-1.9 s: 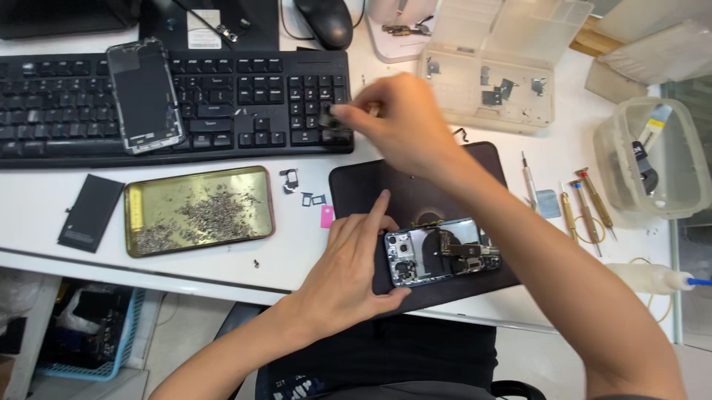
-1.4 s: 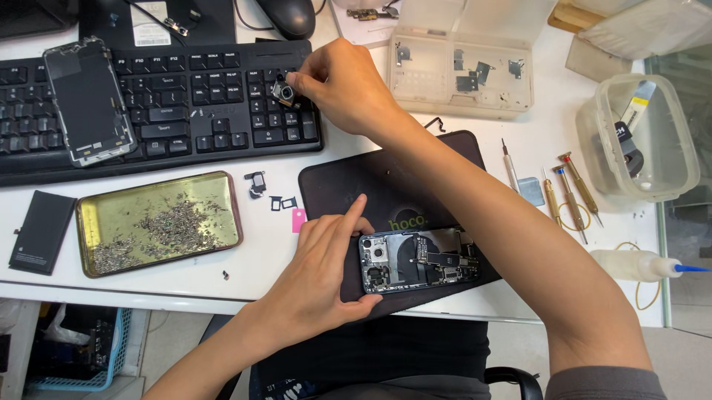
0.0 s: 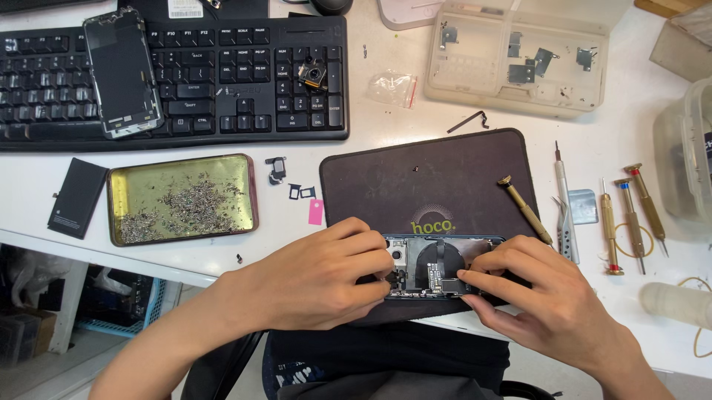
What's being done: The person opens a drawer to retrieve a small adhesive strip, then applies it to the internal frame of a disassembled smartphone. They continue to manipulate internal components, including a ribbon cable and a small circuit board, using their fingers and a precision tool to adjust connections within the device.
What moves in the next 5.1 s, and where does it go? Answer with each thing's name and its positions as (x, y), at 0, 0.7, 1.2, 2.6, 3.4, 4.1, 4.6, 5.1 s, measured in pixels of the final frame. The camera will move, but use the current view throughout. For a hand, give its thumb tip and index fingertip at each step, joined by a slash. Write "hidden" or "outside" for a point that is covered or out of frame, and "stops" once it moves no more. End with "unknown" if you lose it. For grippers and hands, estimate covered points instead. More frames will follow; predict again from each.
phone logic board: (454, 287) (458, 289) (459, 294) (463, 300) (443, 301) (424, 299) stops
left hand: (377, 307)/(377, 289) (365, 298)/(366, 286) (378, 309)/(400, 280) (371, 316)/(369, 303) (366, 316)/(378, 293) (371, 310)/(382, 292) (376, 310)/(382, 293) (380, 322)/(384, 297)
right hand: (470, 302)/(464, 278) (465, 303)/(464, 281) (464, 307)/(462, 283) (461, 307)/(460, 285) (452, 309)/(449, 286) (437, 310)/(432, 286) stops

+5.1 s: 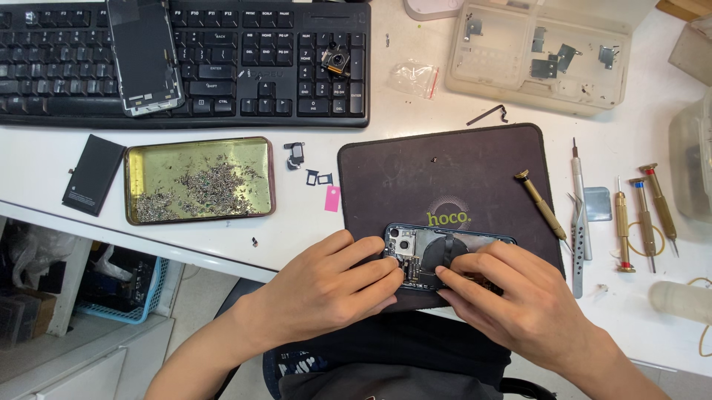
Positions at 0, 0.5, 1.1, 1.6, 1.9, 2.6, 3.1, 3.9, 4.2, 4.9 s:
phone logic board: (433, 280) (434, 283) (459, 275) (481, 274) (447, 280) (432, 292) (432, 291) (428, 293) (428, 291) (443, 294)
right hand: (444, 299)/(440, 272) (444, 300)/(441, 277) (469, 290)/(470, 265) (492, 286)/(494, 262) (459, 295)/(456, 271) (445, 309)/(440, 286) (445, 310)/(439, 285) (441, 311)/(433, 286) (439, 310)/(431, 286) (456, 311)/(452, 286)

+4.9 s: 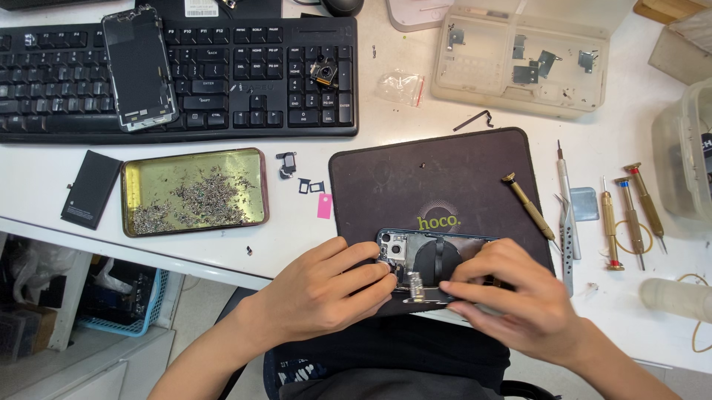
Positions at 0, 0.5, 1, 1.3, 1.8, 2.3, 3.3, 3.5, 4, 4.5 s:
phone logic board: (436, 294) (496, 215) (450, 294) (430, 298) (427, 297) (424, 294) (423, 289) (423, 290) (423, 285) (421, 283)
right hand: (450, 312)/(445, 286) (505, 228)/(509, 209) (463, 307)/(462, 283) (443, 315)/(438, 292) (439, 311)/(432, 290) (437, 308)/(430, 287) (432, 309)/(431, 289) (431, 311)/(430, 292) (433, 306)/(430, 285) (434, 305)/(428, 281)

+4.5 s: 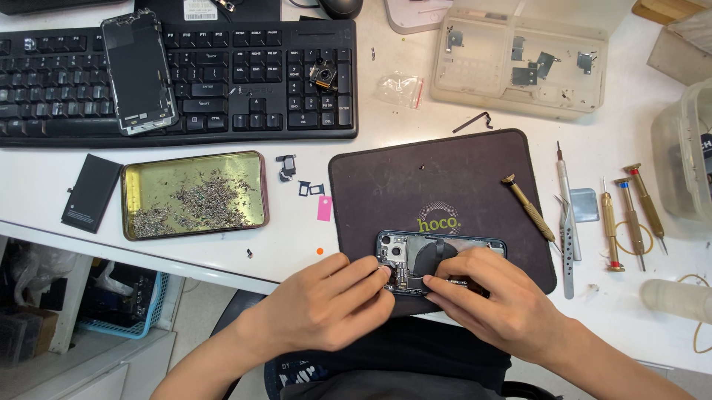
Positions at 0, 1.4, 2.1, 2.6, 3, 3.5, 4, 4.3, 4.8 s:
phone logic board: (419, 284) (418, 285) (420, 280) (422, 281) (420, 282) (415, 285) (416, 288) (420, 289) (434, 288)
left hand: (380, 300)/(381, 289) (372, 326)/(396, 290) (386, 333)/(394, 288) (376, 327)/(394, 295) (372, 329)/(394, 296) (371, 332)/(392, 296) (371, 330)/(397, 294) (388, 319)/(401, 282) (402, 305)/(407, 264)
right hand: (433, 306)/(426, 282) (431, 307)/(422, 283) (430, 297)/(425, 278) (438, 297)/(427, 277) (437, 298)/(424, 278) (430, 305)/(420, 284) (431, 312)/(422, 289) (433, 313)/(422, 280) (460, 308)/(454, 273)

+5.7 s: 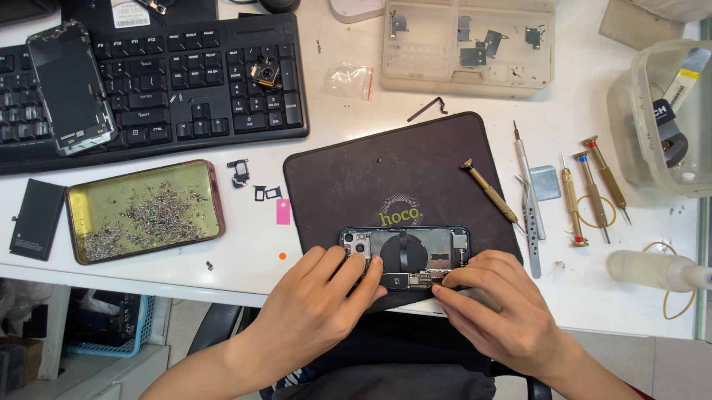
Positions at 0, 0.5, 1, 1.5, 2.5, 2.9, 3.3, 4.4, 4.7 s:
left hand: (379, 296)/(375, 261) (357, 306)/(354, 273) (358, 305)/(349, 282) (358, 306)/(350, 283) (391, 305)/(391, 269) (393, 300)/(392, 274) stops
right hand: (439, 304)/(437, 288) (445, 300)/(447, 279) (431, 306)/(434, 271) (429, 306)/(432, 270) (433, 296)/(430, 266) (431, 296)/(429, 269) (436, 297)/(436, 266) (442, 300)/(433, 282) (442, 295)/(429, 272)

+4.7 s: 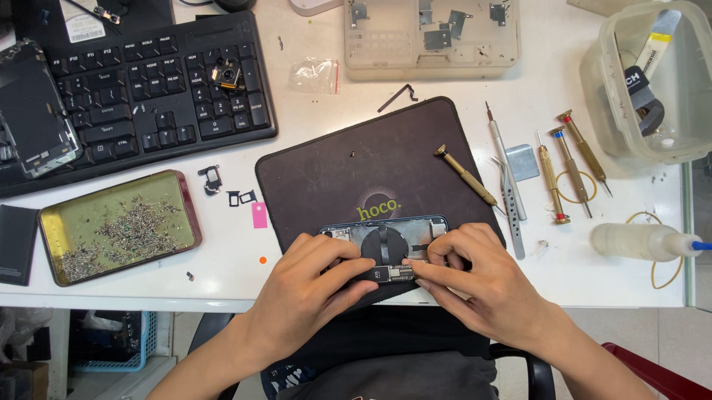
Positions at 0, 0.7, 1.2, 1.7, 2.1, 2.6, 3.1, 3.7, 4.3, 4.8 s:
phone logic board: (384, 273) (383, 274) (382, 273) (382, 272) (383, 276) (378, 282) (376, 288) (380, 293) (377, 290) (371, 283)
open smartphone frame: (384, 249) (383, 251) (383, 251) (383, 251) (384, 254) (384, 259) (383, 266) (389, 273) (392, 275) (384, 268)
left hand: (374, 295)/(369, 268) (372, 295)/(371, 268) (370, 292)/(371, 269) (370, 290)/(369, 269) (366, 291)/(372, 271) (353, 316)/(354, 290) (341, 316)/(348, 289) (341, 308)/(351, 269) (346, 303)/(349, 268) (351, 294)/(340, 272)
right hand: (425, 287)/(409, 265) (422, 290)/(409, 261) (414, 281)/(410, 260) (415, 280)/(412, 259) (420, 285)/(409, 268) (410, 289)/(400, 272) (409, 313)/(409, 244) (394, 333)/(426, 262) (408, 330)/(421, 273) (379, 305)/(388, 279)

